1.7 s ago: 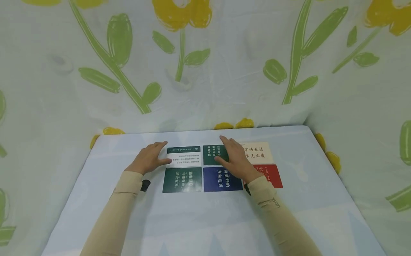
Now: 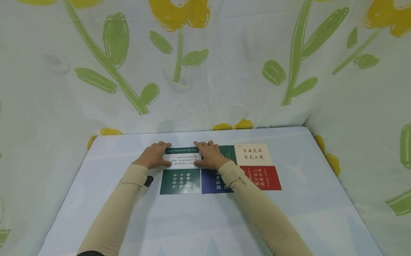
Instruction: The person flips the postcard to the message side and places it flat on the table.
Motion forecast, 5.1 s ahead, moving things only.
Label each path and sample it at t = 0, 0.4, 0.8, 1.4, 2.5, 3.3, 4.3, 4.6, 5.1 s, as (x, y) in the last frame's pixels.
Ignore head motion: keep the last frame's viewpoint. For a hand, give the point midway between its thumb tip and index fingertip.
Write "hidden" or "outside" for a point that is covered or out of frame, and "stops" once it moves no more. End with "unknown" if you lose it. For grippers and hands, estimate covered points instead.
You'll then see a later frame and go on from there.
left hand: (169, 155) (168, 153) (164, 148) (164, 149) (167, 151) (168, 153) (167, 165) stops
right hand: (192, 153) (191, 153) (192, 151) (198, 146) (197, 154) (197, 156) (197, 163) stops

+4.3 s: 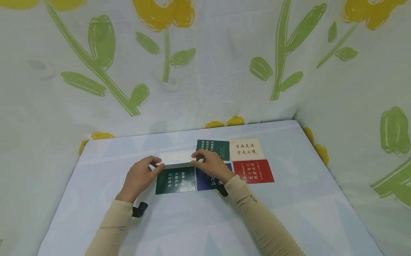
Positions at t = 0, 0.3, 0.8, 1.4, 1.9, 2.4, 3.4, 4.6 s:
left hand: (160, 165) (160, 165) (159, 164) (161, 164) (161, 164) (161, 166) (157, 178) (156, 176)
right hand: (190, 161) (189, 161) (187, 160) (188, 160) (188, 160) (189, 162) (189, 171) (190, 173)

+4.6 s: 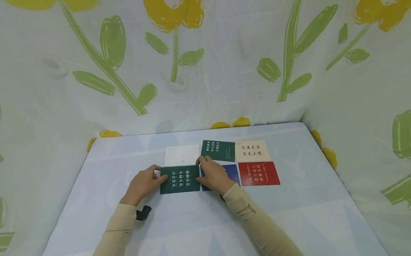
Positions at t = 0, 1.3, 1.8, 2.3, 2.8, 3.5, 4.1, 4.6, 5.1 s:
left hand: (161, 175) (161, 177) (160, 176) (160, 176) (159, 179) (160, 181) (160, 185) (160, 188) (163, 191)
right hand: (195, 173) (195, 176) (195, 177) (194, 177) (192, 181) (192, 182) (192, 184) (192, 188) (194, 189)

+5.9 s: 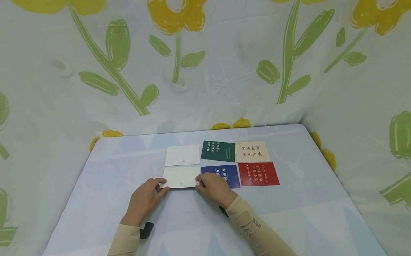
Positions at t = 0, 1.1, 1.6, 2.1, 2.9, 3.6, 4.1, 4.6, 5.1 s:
green postcard with large white characters: (182, 177) (182, 178) (195, 177) stops
left hand: (165, 187) (165, 188) (163, 181) (168, 174) (183, 154) (198, 142) (210, 144) (210, 147) (210, 148)
right hand: (194, 185) (195, 187) (193, 180) (206, 170) (239, 164) (238, 159) (228, 149) stops

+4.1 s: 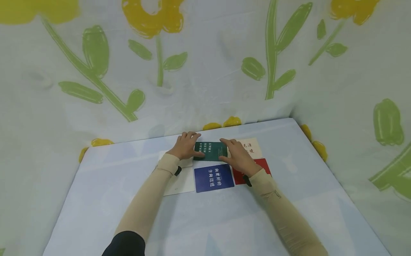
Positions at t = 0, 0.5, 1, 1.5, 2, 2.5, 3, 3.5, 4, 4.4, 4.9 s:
left hand: (201, 145) (201, 148) (201, 149) (200, 147) (196, 143) (196, 147) (198, 153) (198, 156) (196, 159) stops

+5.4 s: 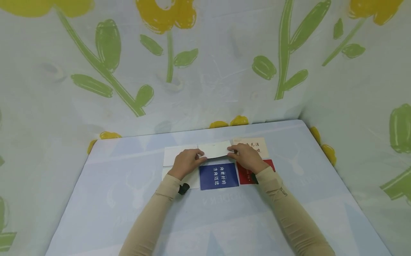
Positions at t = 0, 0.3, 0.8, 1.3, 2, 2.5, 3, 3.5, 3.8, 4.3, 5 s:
left hand: (204, 158) (204, 158) (204, 159) (204, 159) (203, 159) (203, 159) (200, 156) (198, 157) (203, 166) (207, 175) (207, 176)
right hand: (227, 153) (227, 154) (226, 155) (226, 156) (226, 157) (226, 157) (227, 155) (232, 154) (233, 157) (231, 165) (228, 170)

